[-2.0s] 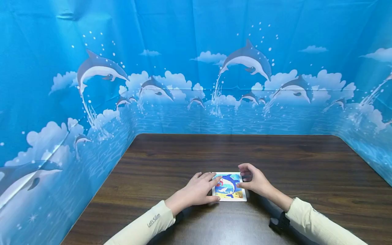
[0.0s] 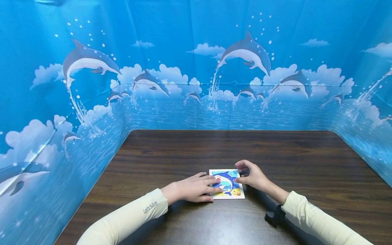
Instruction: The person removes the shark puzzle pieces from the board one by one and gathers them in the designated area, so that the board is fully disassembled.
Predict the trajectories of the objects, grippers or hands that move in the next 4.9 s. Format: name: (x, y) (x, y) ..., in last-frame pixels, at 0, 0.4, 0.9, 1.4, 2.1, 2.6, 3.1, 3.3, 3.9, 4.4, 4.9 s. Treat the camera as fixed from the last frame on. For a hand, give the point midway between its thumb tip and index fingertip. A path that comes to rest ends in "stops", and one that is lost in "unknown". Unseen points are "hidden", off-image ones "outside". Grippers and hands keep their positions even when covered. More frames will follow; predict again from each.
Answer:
light blue corner puzzle piece: (233, 175) (233, 175) (233, 175) (233, 174) (234, 175) (234, 175) (235, 174) (236, 171) (255, 167) (269, 170) (275, 172)
right hand: (231, 173) (230, 173) (230, 174) (229, 175) (228, 177) (230, 177) (231, 175) (233, 173) (253, 168) (266, 170) (272, 172)

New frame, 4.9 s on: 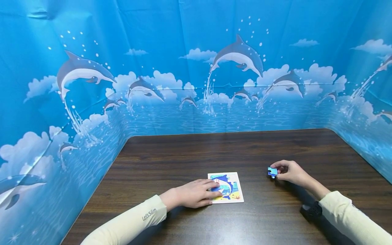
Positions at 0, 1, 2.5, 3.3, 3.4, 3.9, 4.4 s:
right hand: (269, 173) (272, 174) (247, 165) (230, 169) (228, 170) (222, 171) (221, 173)

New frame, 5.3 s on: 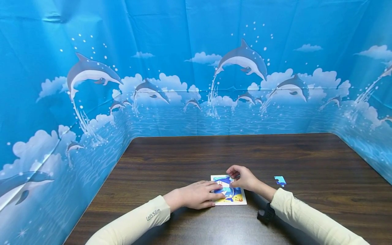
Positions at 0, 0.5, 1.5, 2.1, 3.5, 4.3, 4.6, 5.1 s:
dark blue edge puzzle piece: (226, 180) (227, 180) (227, 181) (228, 180) (230, 176) (240, 174) (246, 175) (259, 178)
right hand: (224, 180) (223, 181) (223, 182) (224, 183) (225, 179) (238, 176) (245, 176) (258, 180)

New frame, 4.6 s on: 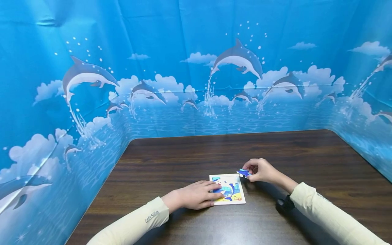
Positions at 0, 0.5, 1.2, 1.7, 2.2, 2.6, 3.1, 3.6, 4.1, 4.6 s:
dark blue edge puzzle piece: (244, 174) (256, 177) (264, 178) stops
right hand: (242, 175) (256, 178) (262, 179) (260, 179) (260, 180) (257, 179) (245, 170) (227, 174) (218, 180) (217, 180)

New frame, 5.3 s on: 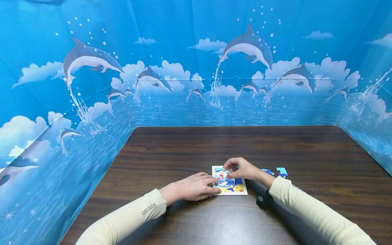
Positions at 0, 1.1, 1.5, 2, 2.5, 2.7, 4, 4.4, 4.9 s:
blue and white corner puzzle piece: (219, 171) (219, 167) (219, 169) (219, 170) (219, 168) (219, 168) (220, 170) (226, 165) (240, 162)
right hand: (221, 173) (219, 168) (218, 170) (217, 172) (218, 171) (218, 171) (216, 171) (223, 166) (237, 163)

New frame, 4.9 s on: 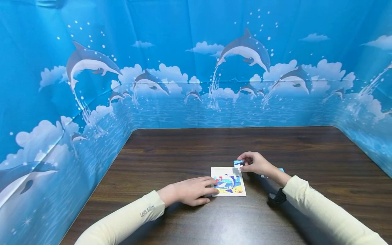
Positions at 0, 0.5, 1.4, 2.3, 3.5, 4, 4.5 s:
blue and white corner puzzle piece: (238, 164) (245, 166) (248, 171) (248, 171) (247, 172) (247, 172) hidden
right hand: (235, 165) (241, 167) (245, 172) (244, 173) (239, 168) (237, 173) (233, 179)

